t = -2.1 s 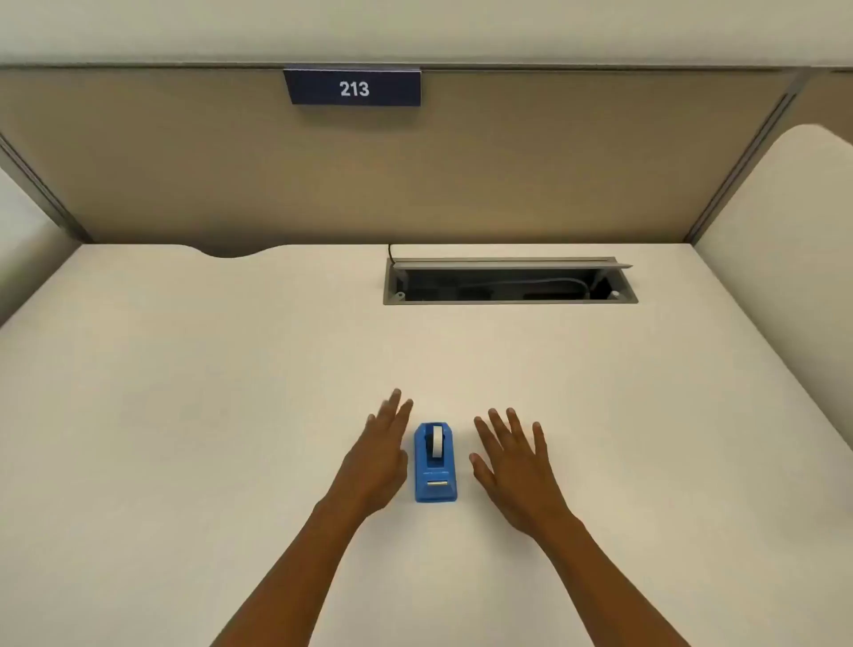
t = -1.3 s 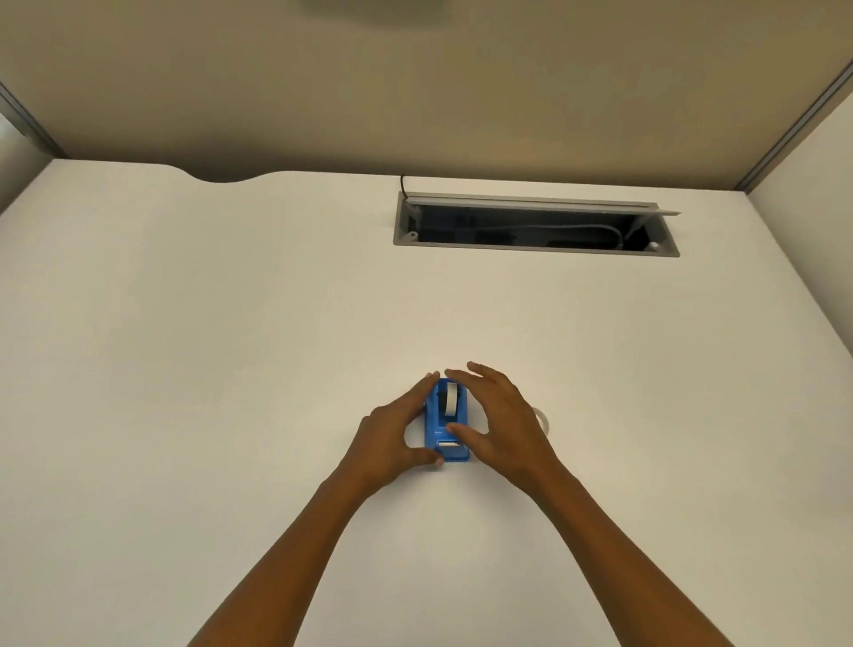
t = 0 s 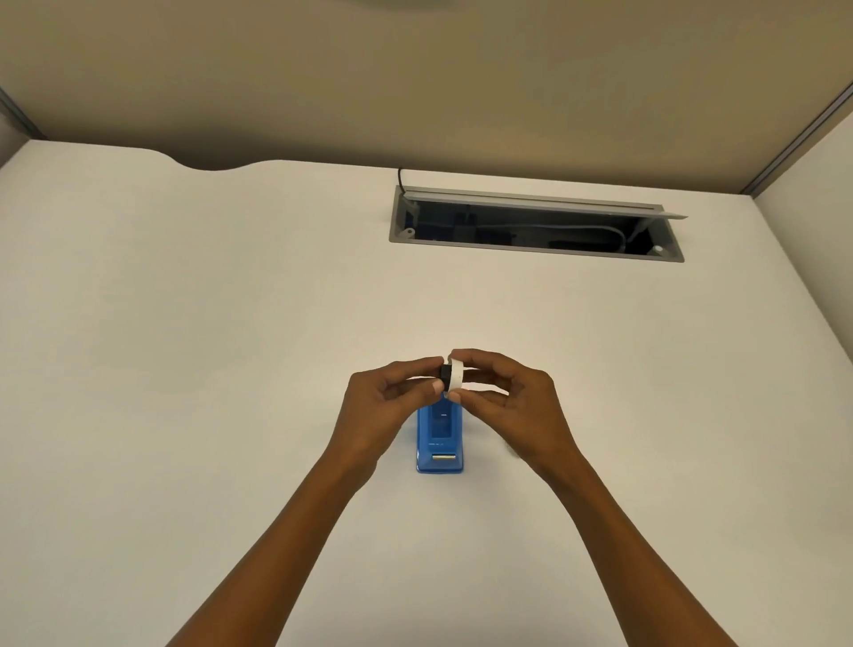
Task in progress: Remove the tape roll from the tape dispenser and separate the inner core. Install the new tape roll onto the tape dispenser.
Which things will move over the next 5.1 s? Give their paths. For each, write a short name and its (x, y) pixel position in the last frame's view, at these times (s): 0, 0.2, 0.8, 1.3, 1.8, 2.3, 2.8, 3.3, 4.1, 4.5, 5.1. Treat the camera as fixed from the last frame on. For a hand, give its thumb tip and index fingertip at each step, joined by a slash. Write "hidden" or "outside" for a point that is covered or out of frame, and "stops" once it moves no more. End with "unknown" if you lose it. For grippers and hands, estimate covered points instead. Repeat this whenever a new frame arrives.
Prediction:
small white tape roll: (456, 375) (460, 364) (456, 362) (457, 337) stops
black plastic inner core: (445, 375) (448, 362) (436, 356) (427, 352) (445, 367) (455, 384) (478, 410) (479, 426) (473, 414) (438, 401) (436, 402)
clear tape roll: (526, 436) (526, 436) (526, 436) (526, 436) (526, 436) (517, 421) (493, 410) (489, 427) (464, 415) (445, 400) (444, 402)
left hand: (439, 385)/(443, 358) (450, 375)/(449, 351) (449, 361)/(456, 355) (418, 362)/(419, 341) (439, 372)/(435, 356) (451, 396)/(447, 375) (476, 420)/(476, 394) (476, 440)/(480, 408) (454, 434)/(456, 400) (428, 406)/(427, 375) (432, 406)/(427, 387)
right hand: (452, 393)/(453, 353) (455, 382)/(458, 343) (459, 381)/(456, 342) (452, 352)/(458, 309) (506, 401)/(535, 397) (511, 446)/(511, 396) (483, 440)/(492, 377) (499, 422)/(481, 402) (459, 437)/(463, 383) (439, 416)/(443, 371) (441, 419)/(439, 378)

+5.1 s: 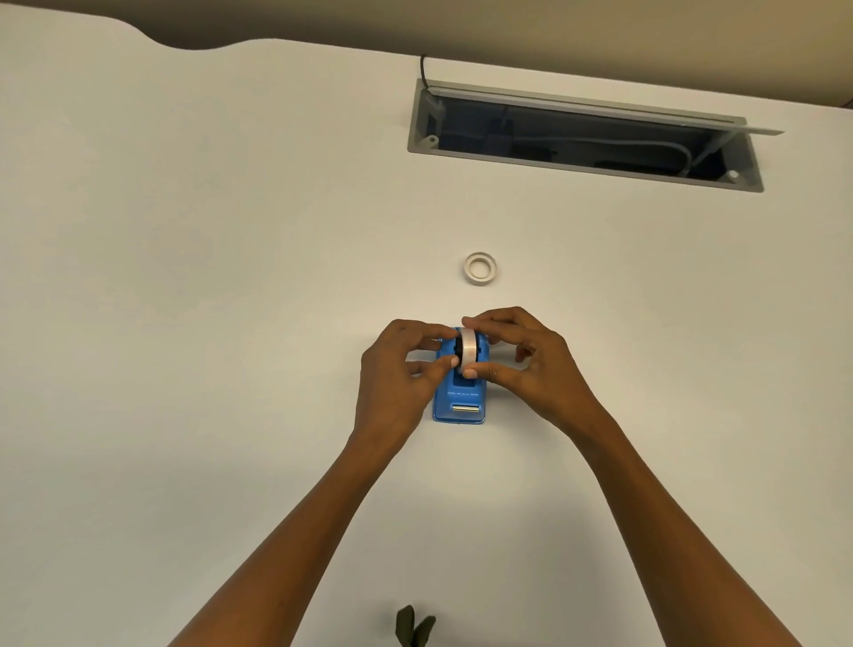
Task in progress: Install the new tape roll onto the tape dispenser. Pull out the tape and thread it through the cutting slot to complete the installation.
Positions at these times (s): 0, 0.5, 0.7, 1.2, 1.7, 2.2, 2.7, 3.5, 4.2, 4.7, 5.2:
left hand: (454, 352)/(449, 330) (448, 359)/(443, 327) (438, 369)/(439, 328) (467, 367)/(456, 298) (470, 363)/(454, 296) (469, 368)/(454, 302) (468, 361)/(455, 300) (464, 367)/(457, 311) (465, 356)/(456, 309) (466, 371)/(457, 311) (465, 360)/(461, 322)
right hand: (463, 366)/(463, 320) (467, 357)/(474, 316) (502, 345)/(510, 305) (453, 373)/(469, 309) (465, 324)/(468, 321) (465, 338)/(467, 331) (465, 352)/(466, 328) (463, 332)/(464, 327) (464, 328)/(467, 327) (466, 332)/(469, 332) (463, 353)/(465, 330)

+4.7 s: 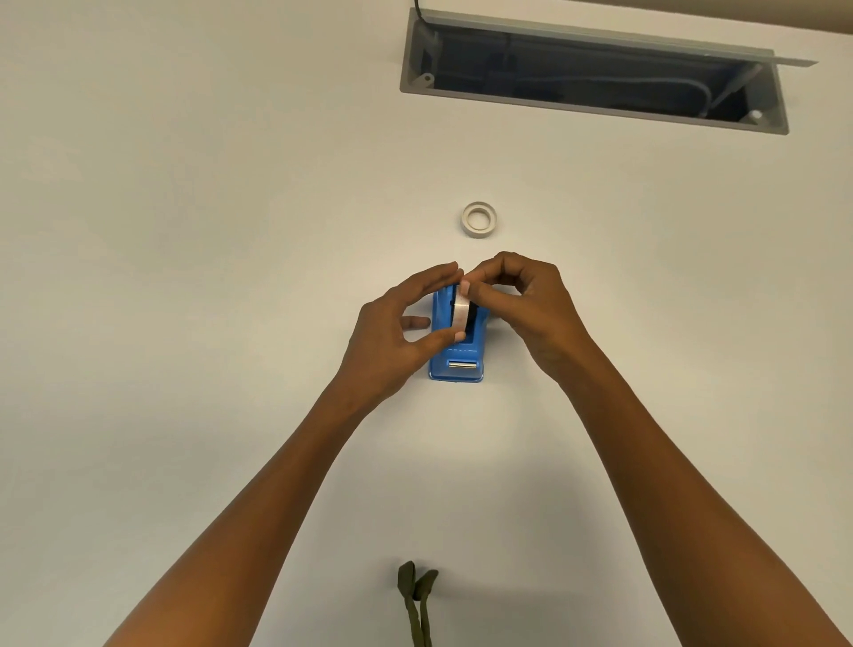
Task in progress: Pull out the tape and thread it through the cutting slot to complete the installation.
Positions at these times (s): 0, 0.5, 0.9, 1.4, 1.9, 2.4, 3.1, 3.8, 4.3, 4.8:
left hand: (462, 326)/(453, 261) (462, 314)/(458, 274) (463, 327)/(456, 274) (462, 317)/(453, 276) (461, 319)/(452, 275) (464, 321)/(454, 273) (465, 317)/(459, 267) (464, 317)/(460, 276) stops
right hand: (463, 285)/(466, 285) (459, 306)/(462, 283) (461, 287)/(468, 287) (462, 306)/(464, 282) (463, 281)/(469, 285) (462, 290)/(465, 284) (460, 316)/(468, 277) (468, 299)/(464, 282) (469, 305)/(465, 296) (466, 310)/(465, 296)

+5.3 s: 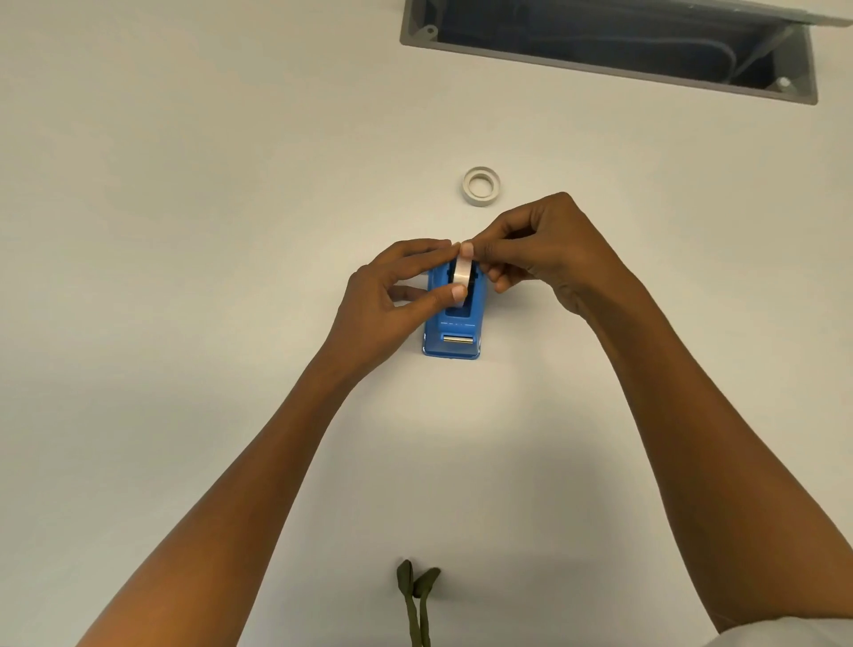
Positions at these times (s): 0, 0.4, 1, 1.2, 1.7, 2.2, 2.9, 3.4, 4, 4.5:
clear tape roll: (462, 272) (458, 283) (465, 277) (466, 284) stops
left hand: (458, 284)/(455, 243) (452, 263)/(458, 245) (459, 291)/(463, 250) (468, 306)/(460, 254) (469, 309)/(460, 255) (467, 308)/(457, 254) (467, 309)/(459, 253) (462, 366)/(455, 243) stops
right hand: (461, 251)/(469, 255) (461, 259)/(462, 258) (459, 291)/(463, 261) (467, 280)/(466, 262) (477, 280)/(473, 275) (469, 268)/(466, 272) (474, 272)/(471, 274) (484, 275)/(483, 275) (485, 331)/(489, 334) (486, 343)/(485, 343)

